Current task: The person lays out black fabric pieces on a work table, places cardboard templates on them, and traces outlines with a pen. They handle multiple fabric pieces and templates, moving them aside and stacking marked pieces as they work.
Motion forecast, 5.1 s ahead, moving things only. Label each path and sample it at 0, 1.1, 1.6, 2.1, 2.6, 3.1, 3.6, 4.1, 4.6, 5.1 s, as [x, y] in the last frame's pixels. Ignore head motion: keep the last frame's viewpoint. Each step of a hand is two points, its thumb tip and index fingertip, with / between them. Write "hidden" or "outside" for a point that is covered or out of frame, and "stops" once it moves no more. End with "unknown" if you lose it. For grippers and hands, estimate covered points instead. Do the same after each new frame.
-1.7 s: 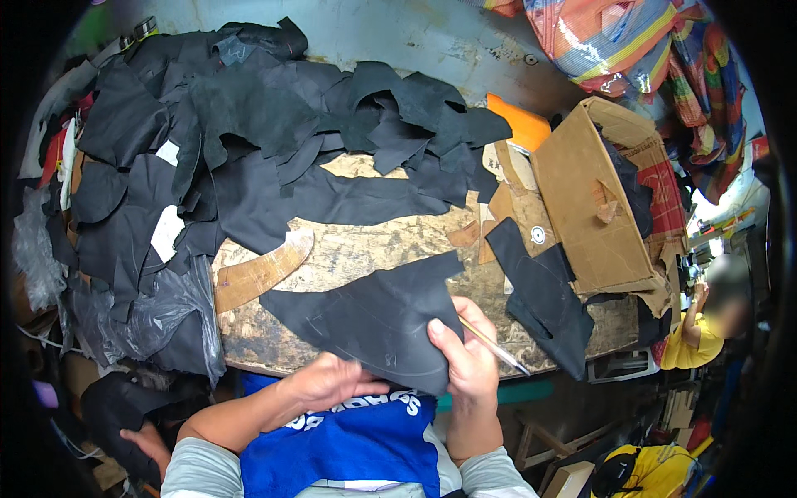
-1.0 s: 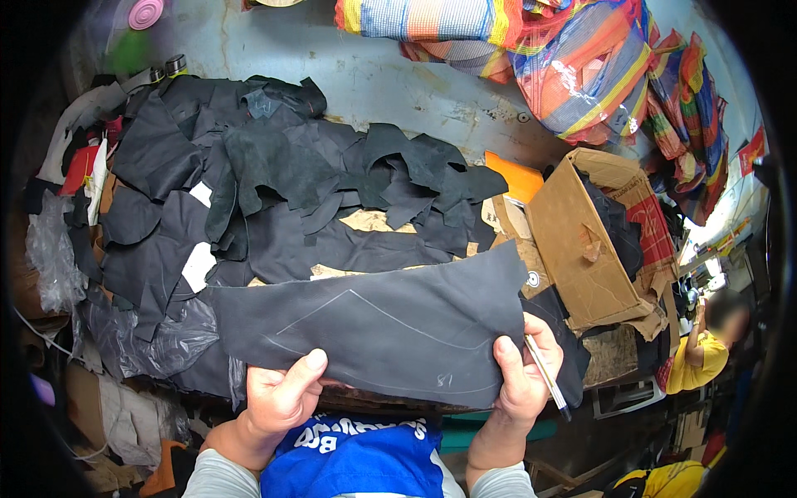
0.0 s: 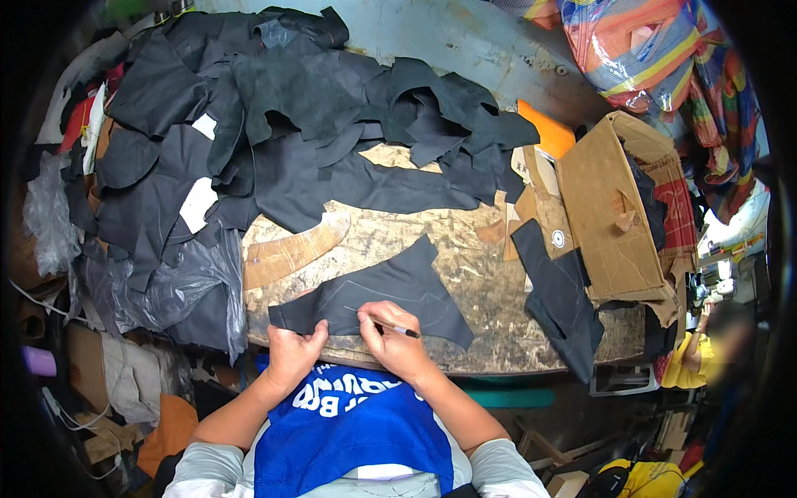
tapered black fabric piece: [384, 291] [100, 155] [70, 193] [68, 184] stops
pen: [394, 327] [460, 334] [341, 278] [399, 306] [444, 326] [495, 348] [509, 345] [504, 343] [503, 325] [508, 304]
curved cardboard template: [296, 251] [296, 251] [291, 256] [354, 286] [483, 266] [483, 266] [483, 266] [483, 266] [483, 266] [492, 262]
large irregular black fabric piece: [293, 131] [293, 131] [293, 131] [293, 131] [330, 175] [398, 202] [355, 300] [354, 294] [360, 274] [350, 252]
left hand: [327, 325]/[314, 300] [45, 173]/[45, 180] [61, 232]/[61, 235] [237, 229]/[221, 194] [318, 238]/[335, 221] [311, 158]/[365, 154] [257, 195]/[286, 203] [358, 216]/[359, 214] [320, 257]/[330, 220] [304, 229]/[302, 221]
right hand: [361, 316]/[361, 311] [451, 305]/[449, 294] [327, 268]/[320, 247] [377, 308]/[385, 286] [412, 332]/[419, 273] [453, 290]/[459, 266] [490, 335]/[492, 316] [481, 325]/[492, 315] [480, 305]/[493, 299] [486, 300]/[504, 285]

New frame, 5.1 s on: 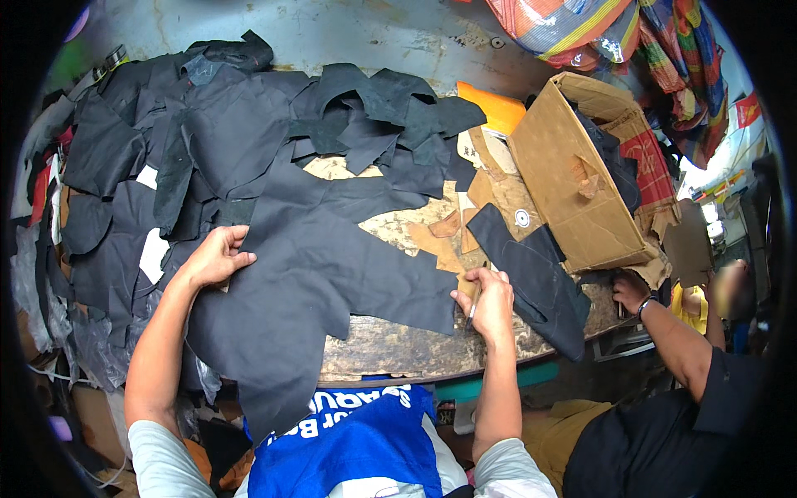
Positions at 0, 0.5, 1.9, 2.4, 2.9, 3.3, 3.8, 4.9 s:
pen: [478, 296] [469, 288] [515, 300] [518, 300] [472, 292] [467, 297] [361, 341] [273, 320]
curved cardboard template: [451, 258] [443, 252] [471, 276] [465, 248] [444, 235] [440, 237] [302, 335] [335, 340]
large irregular black fabric piece: [305, 274] [306, 269] [368, 248] [350, 284] stops
left hand: [255, 260]/[252, 251] [271, 239]/[280, 225] [259, 259]/[241, 232] [268, 370]/[241, 339] [353, 407]/[342, 354] [308, 363]/[276, 318] [345, 411]/[341, 370] [340, 402]/[331, 360]
right hand: [454, 296]/[470, 277] [447, 293]/[456, 281] [506, 294]/[508, 284] [472, 283]/[484, 279] [437, 261]/[457, 258] [444, 266]/[457, 266] [340, 339]/[343, 318] [252, 328]/[259, 325]

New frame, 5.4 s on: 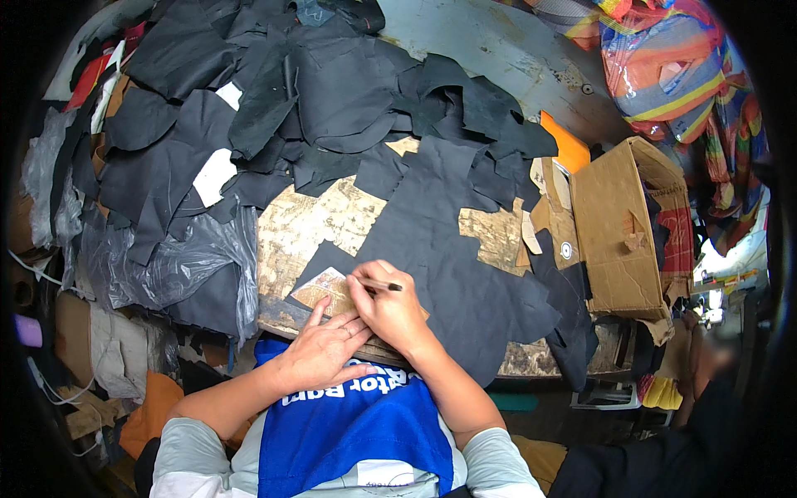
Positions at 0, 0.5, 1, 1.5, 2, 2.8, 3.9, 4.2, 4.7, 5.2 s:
pen: [376, 284] [447, 294] [445, 332] [431, 337] [418, 341] [506, 338] [470, 316] [471, 319] [458, 344] [457, 341]
curved cardboard template: [336, 294] [354, 298] [399, 313] [385, 311] [340, 250] [402, 252] [424, 285] [420, 279] [415, 278] [412, 276]
large irregular black fabric piece: [426, 255] [426, 255] [426, 255] [426, 255] [426, 255] [427, 282] [370, 200] stops
left hand: [372, 372]/[373, 324] [370, 361]/[377, 322] [397, 329]/[387, 300] [409, 283]/[379, 296] [323, 266]/[301, 236] [393, 243]/[396, 225] [413, 371]/[396, 362] [410, 369]/[423, 332] [409, 360]/[423, 344] [424, 391]/[438, 368]
right hand: [352, 278]/[358, 279] [420, 289]/[422, 293] [428, 323]/[434, 321] [286, 307]/[285, 297] [389, 326]/[389, 326] [507, 315]/[510, 306] [445, 299]/[446, 282] [460, 303]/[461, 294] [444, 334]/[451, 321] [444, 332]/[449, 318]

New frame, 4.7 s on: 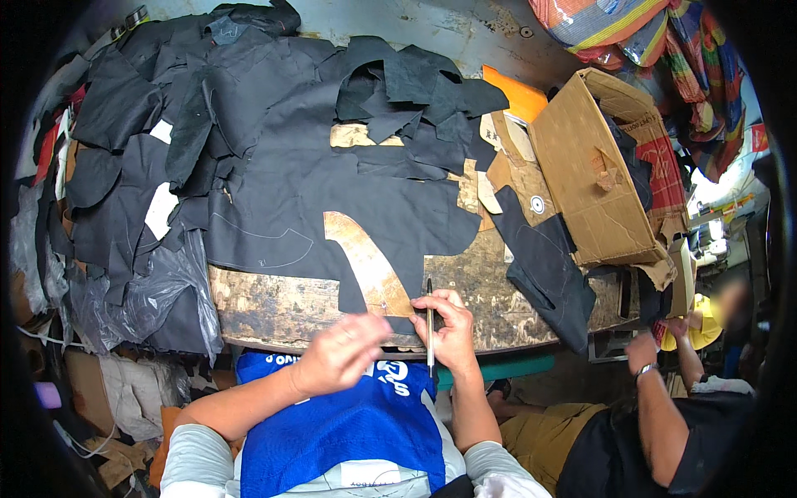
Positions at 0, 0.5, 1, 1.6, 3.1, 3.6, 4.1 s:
pen: [430, 326] [428, 323] [429, 323] [432, 323] [438, 322] [431, 296] [391, 255]
curved cardboard template: [371, 265] [367, 264] [365, 265] [366, 264] [367, 262] [367, 260] [353, 245]
left hand: [375, 351]/[385, 332] [399, 381]/[410, 354] [400, 382]/[408, 348] [403, 382]/[410, 340] [413, 379]/[420, 332] [413, 381]/[419, 334] [403, 350]/[417, 323]
right hand: [413, 318]/[417, 303] [413, 315]/[414, 300] [418, 314]/[416, 299] [419, 312]/[419, 298] [421, 307]/[424, 300] [395, 306]/[395, 302] [362, 269]/[372, 276]

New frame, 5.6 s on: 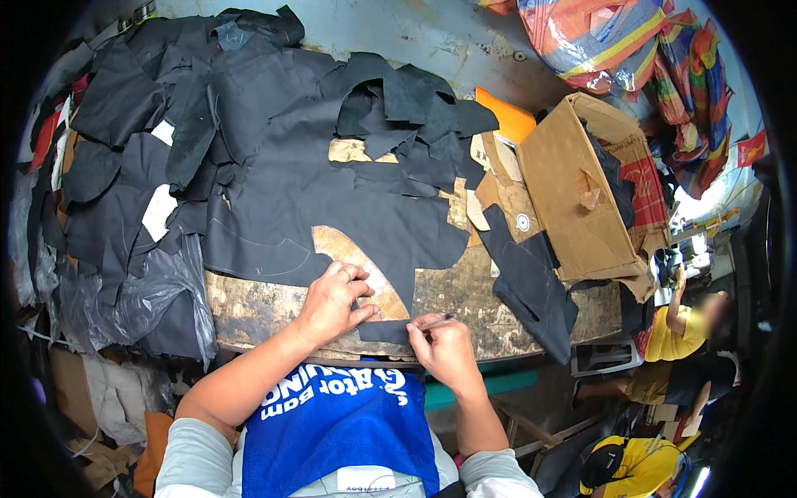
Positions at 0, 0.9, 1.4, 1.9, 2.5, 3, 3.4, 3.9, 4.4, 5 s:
pen: [432, 324] [386, 266] [354, 252] [419, 307] [411, 270] [444, 304] [512, 335] [546, 322] [539, 311] [503, 279]
curved cardboard template: [366, 271] [346, 255] [333, 248] [366, 278] [348, 339] [355, 345] [442, 272] [523, 260] [509, 247] [457, 236]
large irregular black fabric piece: [301, 205] [301, 205] [301, 205] [301, 205] [301, 205] [301, 205] [301, 205] [301, 205] [322, 251] [318, 240]
left hand: [372, 311]/[368, 293] [346, 188]/[357, 224] [338, 181]/[356, 208] [366, 290]/[368, 245] [343, 382]/[351, 337] [344, 355]/[351, 339] [366, 365]/[377, 294] [373, 338]/[365, 334] [395, 399]/[398, 352] [440, 345]/[448, 301]
right hand: [410, 324]/[412, 323] [352, 266]/[353, 264] [327, 253]/[330, 250] [381, 309]/[381, 312] [380, 263]/[381, 264] [415, 284]/[408, 278] [478, 302]/[495, 288] [531, 289]/[543, 286] [524, 279]/[537, 275] [480, 252]/[490, 245]

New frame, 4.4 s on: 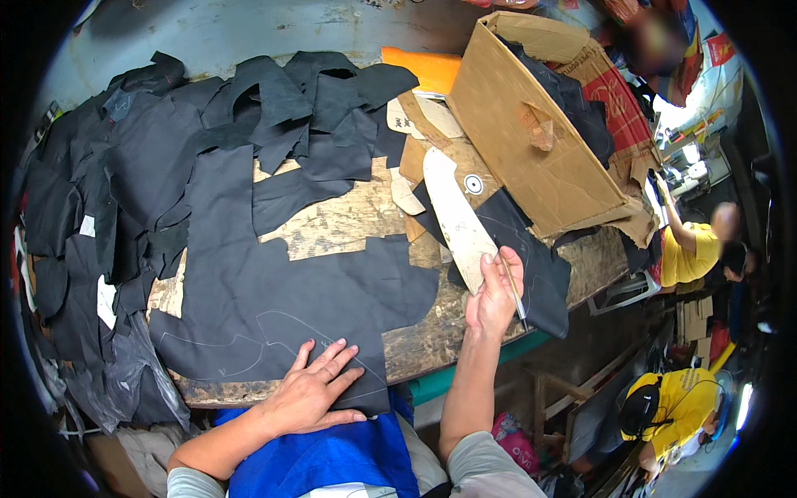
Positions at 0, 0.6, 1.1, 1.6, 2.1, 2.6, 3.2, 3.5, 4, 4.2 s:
pen: [513, 290] [462, 260] [473, 257] [441, 317] [442, 320] [447, 298] [319, 283] [307, 271] [342, 267] [404, 259]
curved cardboard template: [458, 222] [394, 226] [379, 233] [353, 294] [347, 297] [348, 296] [385, 294] [381, 291] [328, 291] [343, 293]
left hand: [363, 424]/[358, 372] [402, 355]/[401, 303] [390, 398]/[395, 359] [387, 380]/[381, 330] [383, 378]/[364, 323] [385, 374]/[371, 322] [388, 378]/[377, 330] [389, 373]/[382, 327] [387, 374]/[374, 320] [385, 371]/[373, 312]
right hand: [485, 257]/[503, 246] [426, 237]/[437, 224] [430, 243]/[442, 227] [413, 309]/[420, 293] [415, 306]/[420, 299] [409, 283]/[401, 271] [296, 300]/[303, 297] [282, 281]/[286, 279] [317, 273]/[323, 271] [372, 266]/[379, 269]

